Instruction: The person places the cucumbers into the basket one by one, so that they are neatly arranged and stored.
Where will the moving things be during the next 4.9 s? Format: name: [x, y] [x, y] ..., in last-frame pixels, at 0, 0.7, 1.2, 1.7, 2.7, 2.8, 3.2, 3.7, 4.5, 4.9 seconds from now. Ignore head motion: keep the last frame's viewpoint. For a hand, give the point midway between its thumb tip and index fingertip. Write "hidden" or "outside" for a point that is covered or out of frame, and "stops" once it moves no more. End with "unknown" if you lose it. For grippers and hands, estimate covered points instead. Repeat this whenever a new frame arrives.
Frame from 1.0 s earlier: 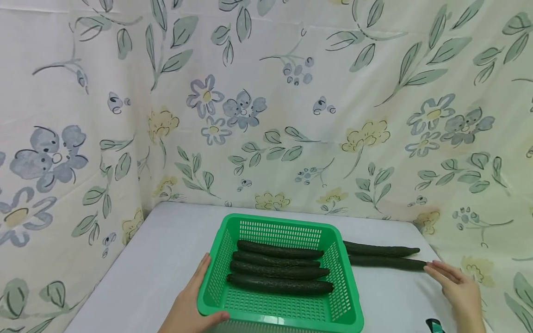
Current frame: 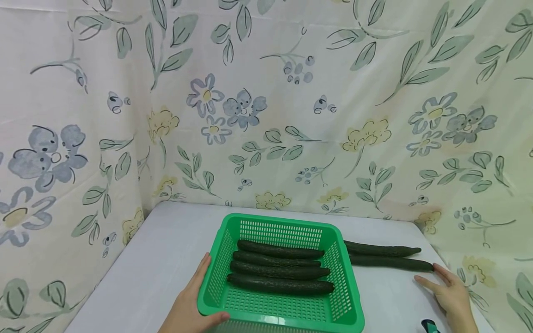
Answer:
long dark green cucumber: [389, 262] [389, 267] [390, 269] [392, 267] [395, 263] [396, 261] [404, 251] [406, 246] [397, 237] [386, 232]
right hand: [429, 273] [417, 277] [412, 277] unknown

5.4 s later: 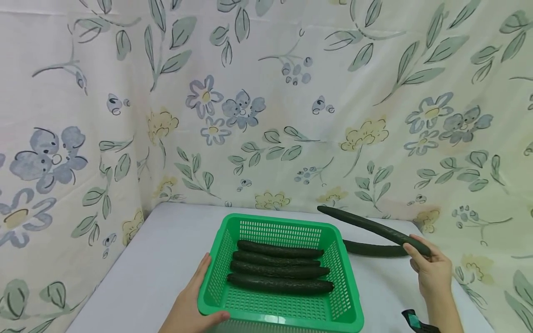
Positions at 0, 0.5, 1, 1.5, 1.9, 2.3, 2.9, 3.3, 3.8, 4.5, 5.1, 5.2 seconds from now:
long dark green cucumber: [375, 228] [364, 220] [346, 216] [325, 211] [310, 210] [295, 215] [280, 220] [280, 228] [277, 255] [275, 269] [277, 288] [277, 291]
right hand: [408, 240] [397, 234] [379, 227] [360, 218] [346, 216] [331, 219] [316, 221] [313, 225] [303, 243] [302, 261] [313, 291] [314, 295]

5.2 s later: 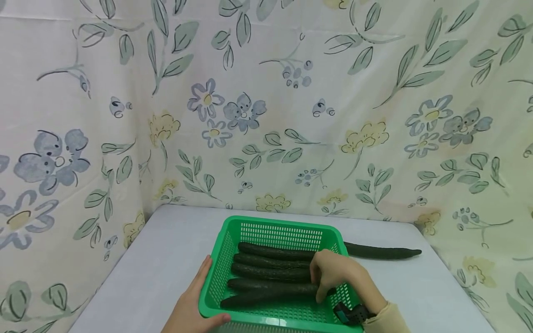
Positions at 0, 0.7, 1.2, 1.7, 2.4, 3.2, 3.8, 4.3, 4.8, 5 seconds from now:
right hand: [315, 297] [319, 304] [317, 295] [322, 279] [332, 271] [362, 256] [389, 252] [414, 251] [421, 258] [424, 259]

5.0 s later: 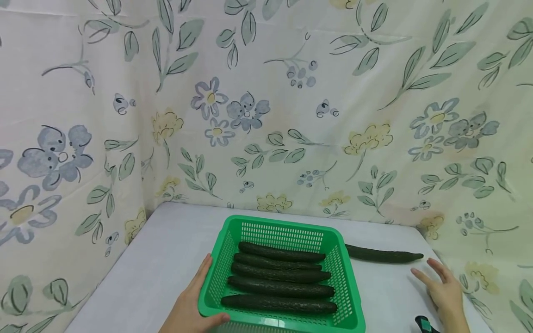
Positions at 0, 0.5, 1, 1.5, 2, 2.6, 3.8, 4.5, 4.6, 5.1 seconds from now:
long dark green cucumber: [381, 256] [381, 256] [383, 257] [386, 262] [387, 266] [387, 265] [388, 258] [391, 257] [392, 256] [393, 252]
right hand: [425, 263] [424, 256] [417, 257] [411, 269] [411, 276] [410, 276] [412, 269] [414, 265] stops

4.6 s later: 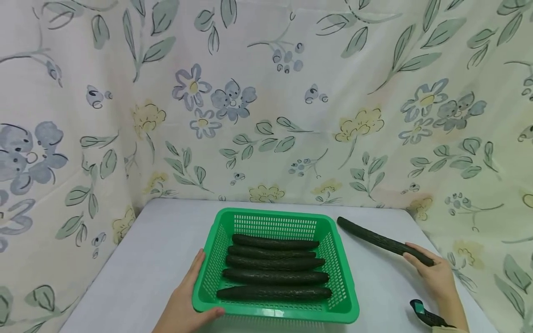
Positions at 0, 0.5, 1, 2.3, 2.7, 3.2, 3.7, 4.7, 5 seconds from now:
long dark green cucumber: [384, 242] [385, 239] [383, 236] [371, 223] [353, 223] [335, 219] [308, 218] [274, 222] [271, 226]
right hand: [405, 249] [407, 246] [407, 244] [401, 233] [384, 231] [367, 225] [339, 218] [294, 218] [290, 221]

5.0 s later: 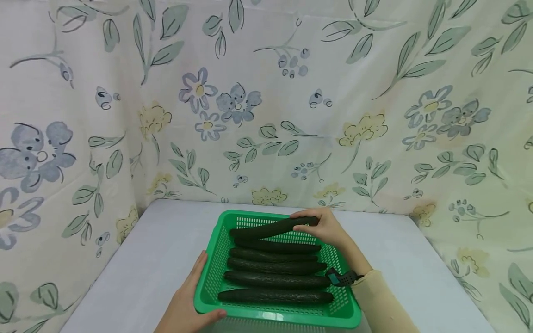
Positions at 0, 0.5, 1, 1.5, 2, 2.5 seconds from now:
right hand: [293, 224] [297, 231] [301, 242] [310, 236] [319, 233] [338, 245]

